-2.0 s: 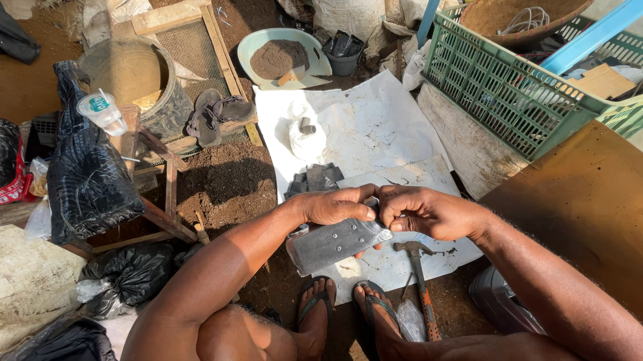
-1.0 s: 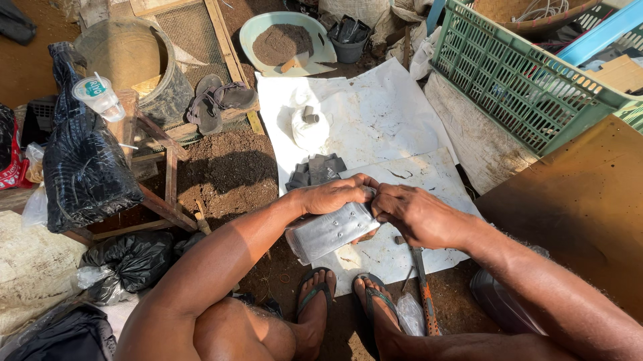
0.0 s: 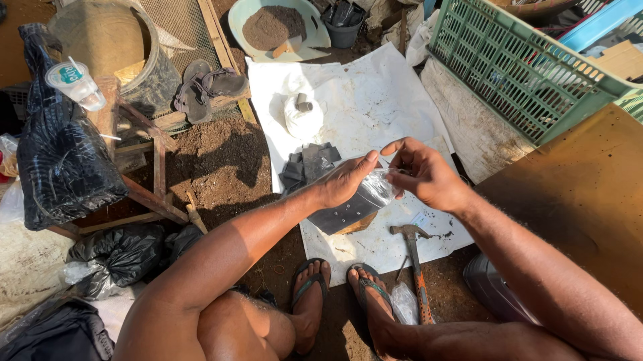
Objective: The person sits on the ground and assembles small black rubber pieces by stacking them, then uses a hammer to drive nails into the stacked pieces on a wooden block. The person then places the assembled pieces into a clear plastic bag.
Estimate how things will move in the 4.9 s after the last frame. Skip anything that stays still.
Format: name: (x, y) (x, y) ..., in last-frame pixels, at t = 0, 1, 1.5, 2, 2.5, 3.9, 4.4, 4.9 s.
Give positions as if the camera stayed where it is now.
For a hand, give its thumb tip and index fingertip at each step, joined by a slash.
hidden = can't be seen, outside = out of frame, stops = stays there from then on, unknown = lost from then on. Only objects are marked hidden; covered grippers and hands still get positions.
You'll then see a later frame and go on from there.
stack of flat black perforated pieces: (347, 209) (360, 198) (363, 197) (365, 143) (384, 117) (410, 173) (411, 174) (415, 177)
clear plastic bag: (355, 203) (363, 192) (366, 191) (363, 141) (387, 117) (416, 167) (418, 168) (424, 172)
left hand: (371, 156)/(390, 167) (382, 204)/(382, 180) (384, 201)/(381, 181) (346, 118)/(351, 111) (364, 109)/(363, 87) (370, 174)/(396, 176) stops
right hand: (386, 178)/(381, 153) (400, 165)/(402, 157) (394, 189)/(395, 184) (391, 189)/(388, 171) (433, 145)/(433, 150) (428, 156)/(438, 159) (421, 162)/(435, 159) (438, 160)/(442, 160)

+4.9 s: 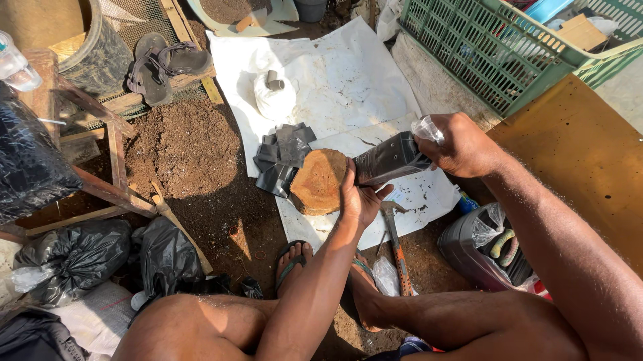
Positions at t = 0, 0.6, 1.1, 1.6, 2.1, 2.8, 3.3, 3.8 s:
stack of flat black perforated pieces: (391, 159) (392, 161) (397, 163) (399, 160) (406, 159) (412, 163) (413, 165) (411, 161)
clear plastic bag: (400, 153) (402, 154) (412, 154) (421, 147) (431, 141) (436, 140) (442, 141) (445, 141)
left hand: (346, 161)/(371, 161) (348, 166)/(367, 163) (364, 169)/(373, 170) (368, 175)/(371, 174) (375, 180)/(376, 170) (379, 186)/(381, 176) (378, 190)/(382, 174) (384, 189)/(379, 165)
right hand: (416, 141)/(419, 141) (416, 149)/(432, 146) (436, 144)/(432, 138) (436, 132)/(440, 133) (449, 111)/(453, 126) (456, 113)/(464, 124) (468, 116)/(480, 118) (438, 164)/(429, 124)

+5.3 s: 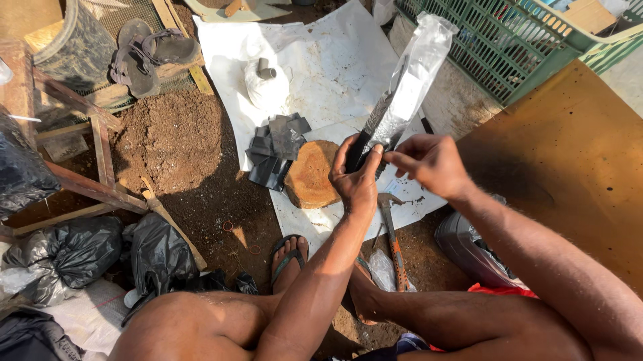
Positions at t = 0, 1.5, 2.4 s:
stack of flat black perforated pieces: (377, 135) (383, 142) (382, 161)
clear plastic bag: (410, 80) (430, 96) (456, 258)
left hand: (377, 149)/(364, 139) (368, 160)/(357, 146) (357, 178)/(354, 162)
right hand: (392, 157)/(397, 162) (433, 114)/(435, 132) (443, 234)/(445, 208)

